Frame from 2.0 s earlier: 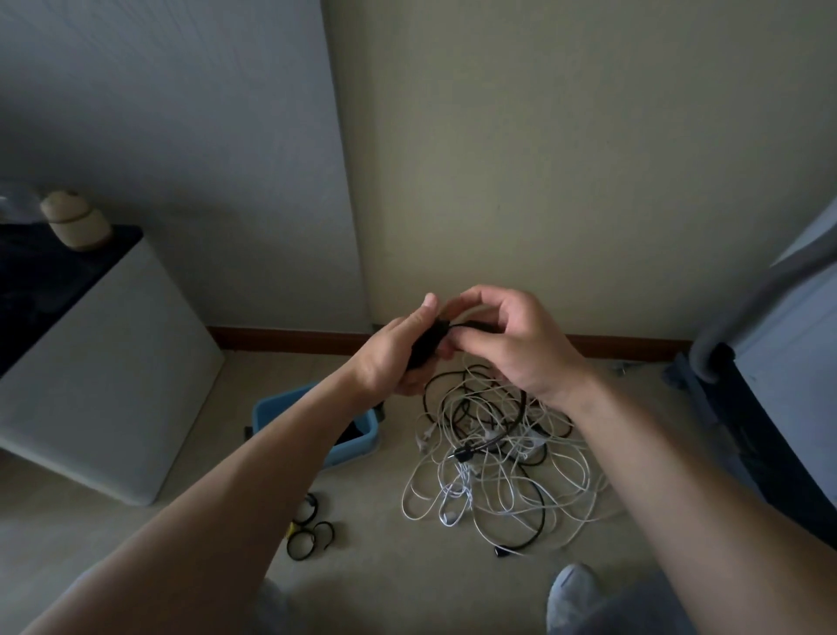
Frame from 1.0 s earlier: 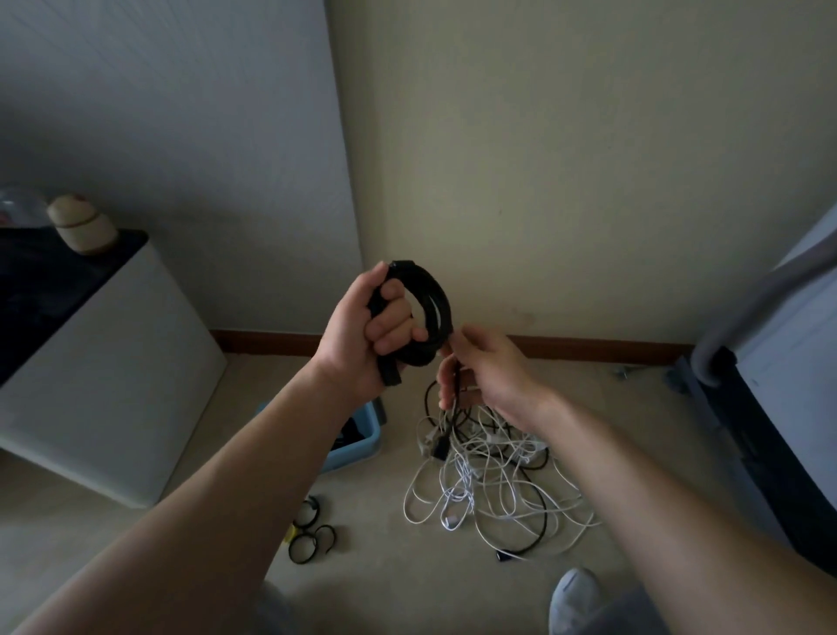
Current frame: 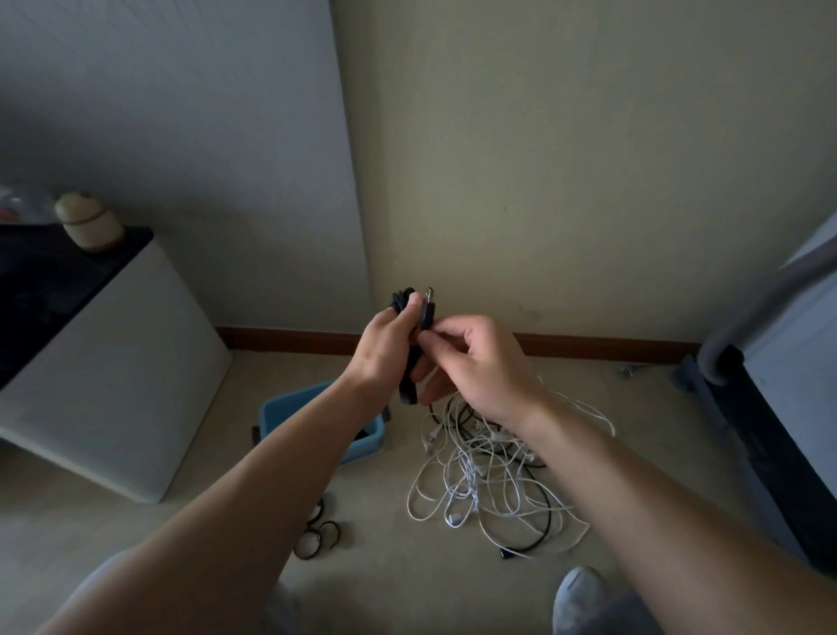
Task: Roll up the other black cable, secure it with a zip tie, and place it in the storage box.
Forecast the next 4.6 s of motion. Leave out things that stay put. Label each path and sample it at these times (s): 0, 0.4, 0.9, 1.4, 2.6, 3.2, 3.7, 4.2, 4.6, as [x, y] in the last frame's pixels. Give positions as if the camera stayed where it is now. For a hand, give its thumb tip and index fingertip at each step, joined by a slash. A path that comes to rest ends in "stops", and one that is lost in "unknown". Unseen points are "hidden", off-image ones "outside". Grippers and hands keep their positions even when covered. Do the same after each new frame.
black USB cable: [413, 343] [398, 362] [306, 422] [261, 455] [247, 458] [318, 356] [349, 316] [378, 337] [363, 358]
yellow cable tie: [293, 528] [293, 528] [293, 528] [293, 528] [298, 496] [365, 340] [407, 330] [416, 320] [432, 347]
left hand: [417, 296]/[420, 336] [379, 290]/[415, 350] [321, 395]/[316, 425] [295, 457]/[281, 471] [285, 435]/[271, 455] [348, 313]/[345, 348] [374, 327]/[371, 341] [403, 339]/[404, 358] [381, 311]/[406, 332]
right hand: [423, 333]/[412, 349] [395, 338]/[420, 348] [322, 433]/[317, 435] [329, 520]/[320, 507] [297, 501]/[301, 509] [372, 339]/[364, 340] [404, 319]/[406, 316] [426, 296]/[415, 294] [415, 318]/[403, 319]

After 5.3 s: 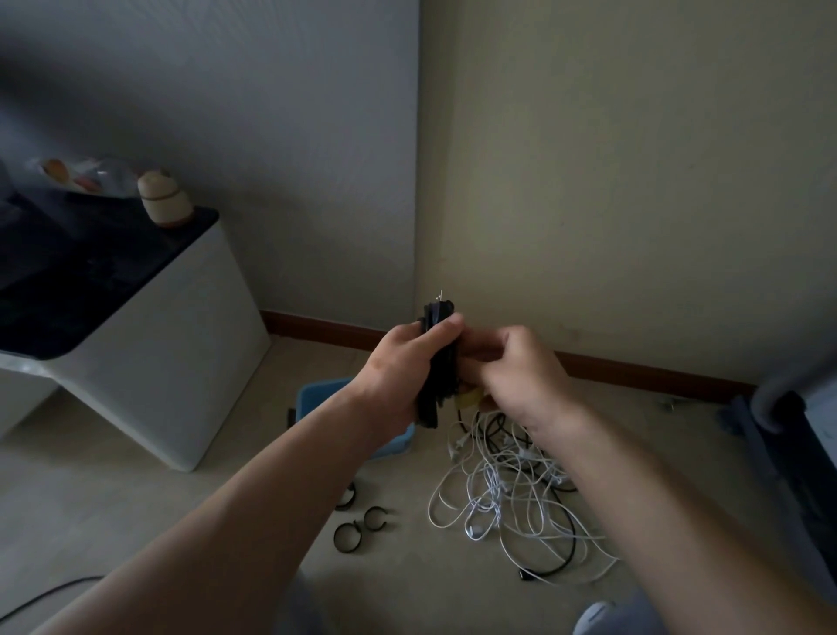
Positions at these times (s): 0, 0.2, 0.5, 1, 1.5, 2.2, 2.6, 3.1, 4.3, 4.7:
black USB cable: [438, 364] [441, 370] [439, 372] [441, 375] [463, 360] [460, 416] [461, 460] [462, 484] [431, 503] [434, 498]
yellow cable tie: [468, 395] [467, 399] [456, 396] [461, 412] [482, 394] [498, 425] [486, 444] [474, 464] [457, 471] [458, 467]
left hand: [457, 320]/[474, 343] [464, 322]/[479, 352] [466, 317]/[469, 352] [469, 332]/[480, 351] [448, 360]/[444, 356] [447, 409]/[461, 396] [476, 419]/[475, 424] [471, 440]/[479, 432] [459, 454]/[459, 449] [459, 456]/[464, 446]
right hand: [448, 357]/[439, 349] [454, 368]/[432, 357] [438, 365]/[428, 363] [420, 377]/[421, 362] [445, 366]/[446, 361] [453, 415]/[451, 414] [464, 450]/[446, 425] [470, 476]/[459, 456] [472, 477]/[447, 448] [457, 447]/[489, 448]

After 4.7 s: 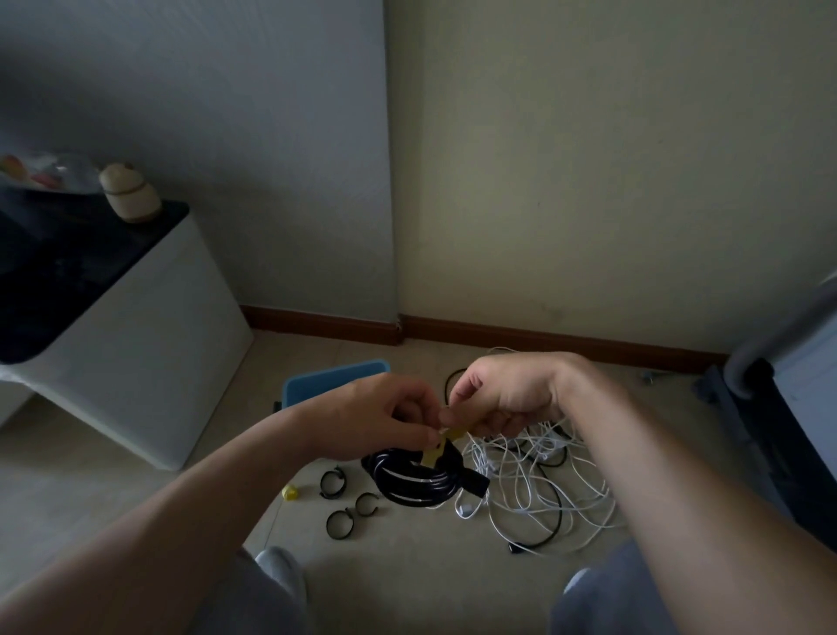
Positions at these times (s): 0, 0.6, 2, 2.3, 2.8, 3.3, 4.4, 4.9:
black USB cable: [415, 477] [413, 435] [389, 396] [403, 399] [413, 395] [408, 396] [404, 373] [395, 363]
yellow cable tie: [437, 445] [434, 408] [411, 377] [417, 365] [418, 356] [415, 356] [411, 345] hidden
left hand: [438, 435]/[443, 425] [431, 425]/[422, 414] [398, 359]/[406, 354] [408, 358]/[417, 366] [411, 350]/[424, 361] [409, 350]/[421, 359] [403, 333]/[407, 334] [385, 346]/[382, 342]
right hand: [437, 426]/[467, 425] [430, 387]/[439, 386] [406, 391]/[431, 367] [418, 390]/[439, 366] [418, 369]/[442, 350] [416, 368]/[411, 345] [432, 345]/[442, 367] [382, 352]/[389, 354]

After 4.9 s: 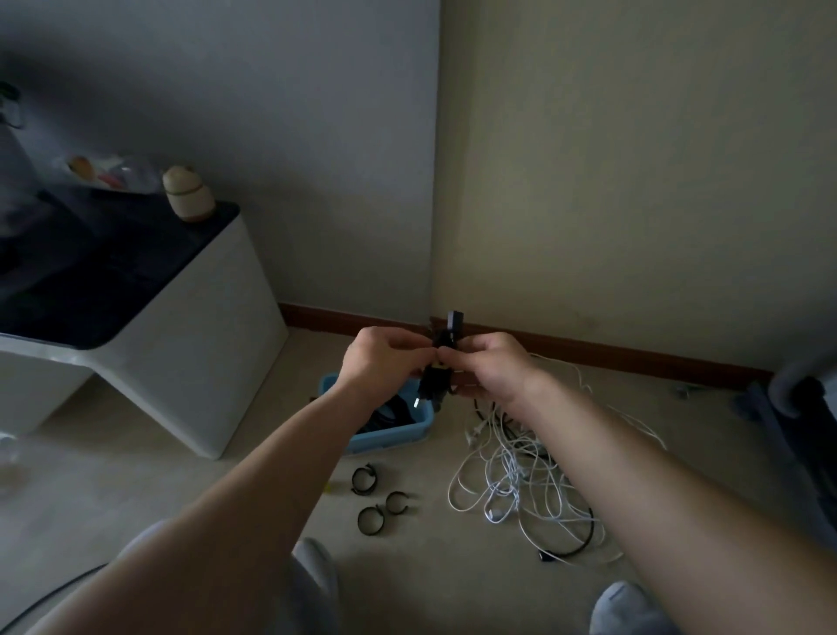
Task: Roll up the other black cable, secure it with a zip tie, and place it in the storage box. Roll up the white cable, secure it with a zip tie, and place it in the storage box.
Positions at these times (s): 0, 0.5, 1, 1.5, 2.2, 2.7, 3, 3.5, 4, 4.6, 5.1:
black USB cable: [439, 364] [390, 368] [384, 399] [400, 402] stops
white power cable: [502, 484] [502, 484] [502, 484] [502, 484] [502, 484] [506, 475] [504, 480] [505, 478] [530, 454] [605, 461] [581, 441]
left hand: [438, 346]/[434, 343] [343, 387]/[341, 392] [361, 404]/[363, 403] [384, 402]/[382, 406] [478, 436]/[480, 428] [470, 449]/[468, 437] [479, 458]/[468, 451] [479, 441]/[462, 437] [494, 389]/[506, 395] [479, 308]/[495, 323] [522, 295]/[545, 318]
right hand: [433, 352]/[438, 355] [375, 361]/[393, 362] [405, 397]/[401, 399] [419, 397]/[416, 402] [550, 449]/[537, 443] [519, 446]/[510, 447] [513, 446]/[507, 444] [510, 450]/[504, 454] [513, 395]/[504, 396] [584, 275]/[605, 298] [561, 284]/[549, 307]

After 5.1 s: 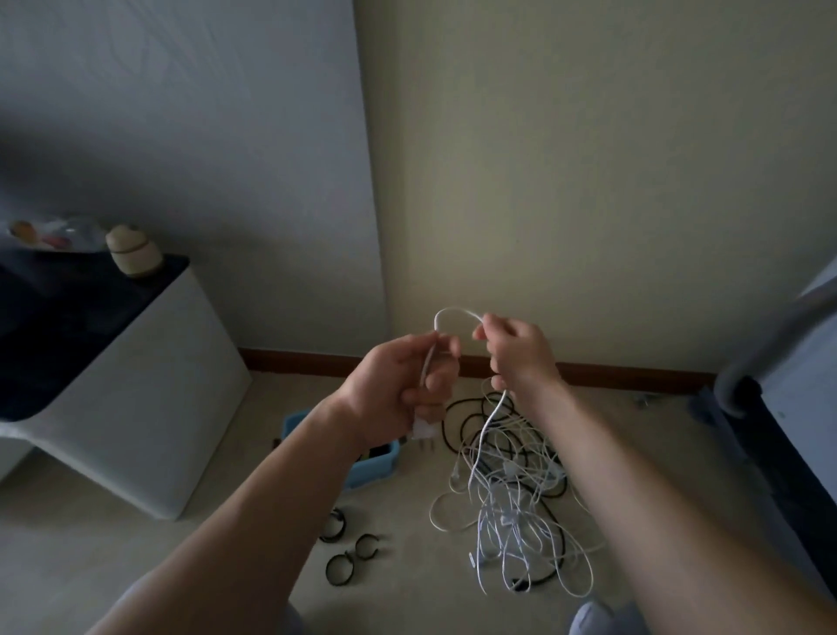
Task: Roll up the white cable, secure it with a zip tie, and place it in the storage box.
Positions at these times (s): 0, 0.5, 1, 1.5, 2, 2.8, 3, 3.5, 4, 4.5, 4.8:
white power cable: [497, 471] [494, 493] [502, 494] [506, 489] [508, 498] [509, 489] stops
left hand: [438, 333]/[456, 355] [352, 294]/[376, 286] [333, 290]/[370, 291] [313, 298]/[344, 300] [414, 339]/[435, 365] [464, 355]/[468, 371] [451, 333]/[471, 350] [403, 304]/[422, 320] [348, 296]/[383, 294] [442, 339]/[467, 399] [460, 352]/[460, 403]
right hand: [486, 316]/[476, 339] [416, 400]/[391, 382] [426, 392]/[410, 405] [431, 406]/[434, 427] [430, 369]/[425, 382] [467, 335]/[497, 354] [466, 345]/[480, 381] [451, 379]/[457, 411] [433, 383]/[419, 386] [444, 372]/[446, 366] [447, 361]/[490, 351]

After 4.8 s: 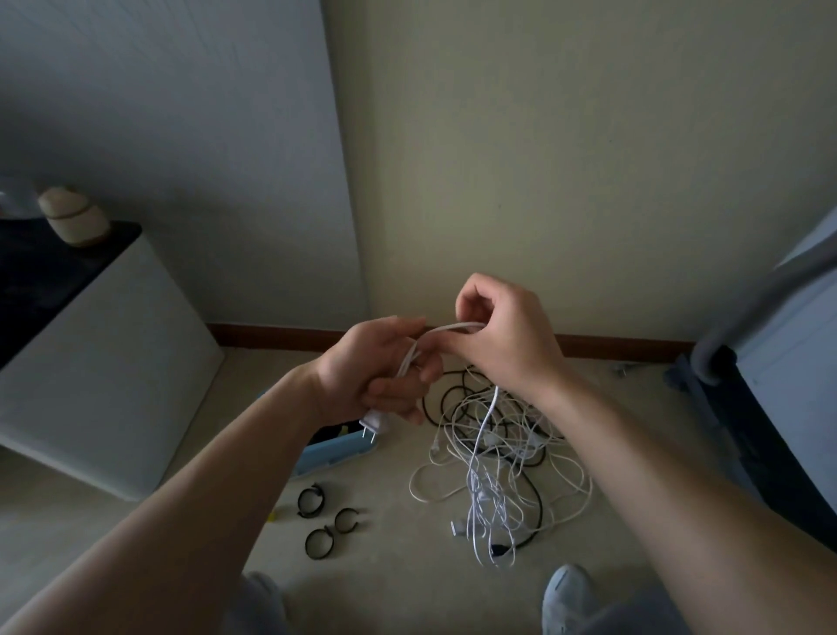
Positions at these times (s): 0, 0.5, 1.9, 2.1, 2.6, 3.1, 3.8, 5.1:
white power cable: [484, 465] [470, 470] [477, 469] [474, 463] [467, 450] [472, 450] [476, 444] [483, 445]
left hand: [432, 324]/[432, 380] [386, 283]/[397, 301] [427, 340]/[429, 374] [422, 333]/[424, 358] [352, 256]/[392, 261] [305, 252]/[351, 256] [431, 320]/[439, 382] [318, 255]/[365, 268]
right hand: [419, 335]/[465, 323] [422, 368]/[423, 401] [422, 332]/[442, 329] [433, 331]/[445, 341] [429, 381]/[430, 412] [420, 362]/[413, 381] [440, 317]/[437, 322] [419, 360]/[397, 364]

